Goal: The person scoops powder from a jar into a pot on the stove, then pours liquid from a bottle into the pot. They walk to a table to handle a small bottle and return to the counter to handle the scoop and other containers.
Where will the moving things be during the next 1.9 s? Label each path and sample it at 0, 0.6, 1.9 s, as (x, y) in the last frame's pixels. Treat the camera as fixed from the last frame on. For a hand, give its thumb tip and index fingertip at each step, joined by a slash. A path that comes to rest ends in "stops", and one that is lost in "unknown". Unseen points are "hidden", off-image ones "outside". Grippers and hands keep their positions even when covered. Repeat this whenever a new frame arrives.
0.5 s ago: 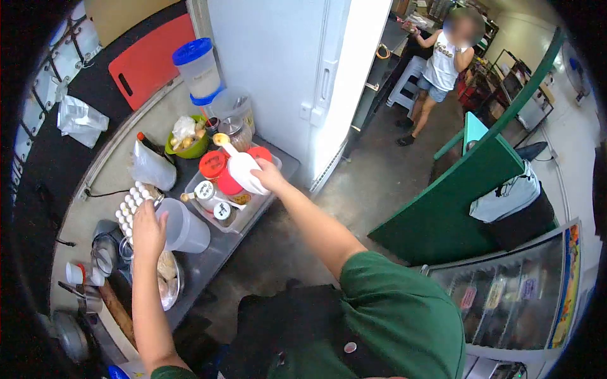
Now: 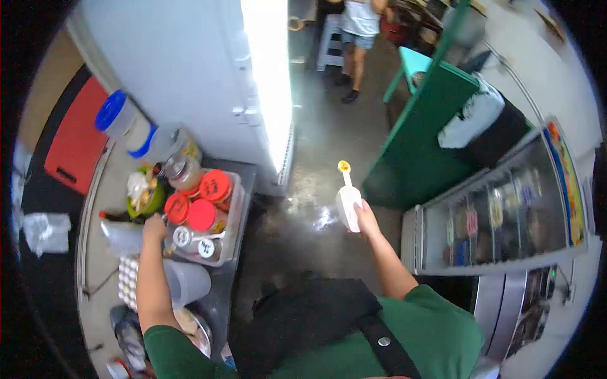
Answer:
white scoop with yellow-tipped handle: (349, 201) (356, 222) (302, 213)
white scoop with yellowish handle: (172, 250) hidden (131, 252)
left hand: (165, 226)/(158, 218) (170, 234)/(163, 226) (119, 251)/(116, 243)
right hand: (355, 203)/(353, 198) (365, 220)/(359, 219) (311, 209)/(298, 212)

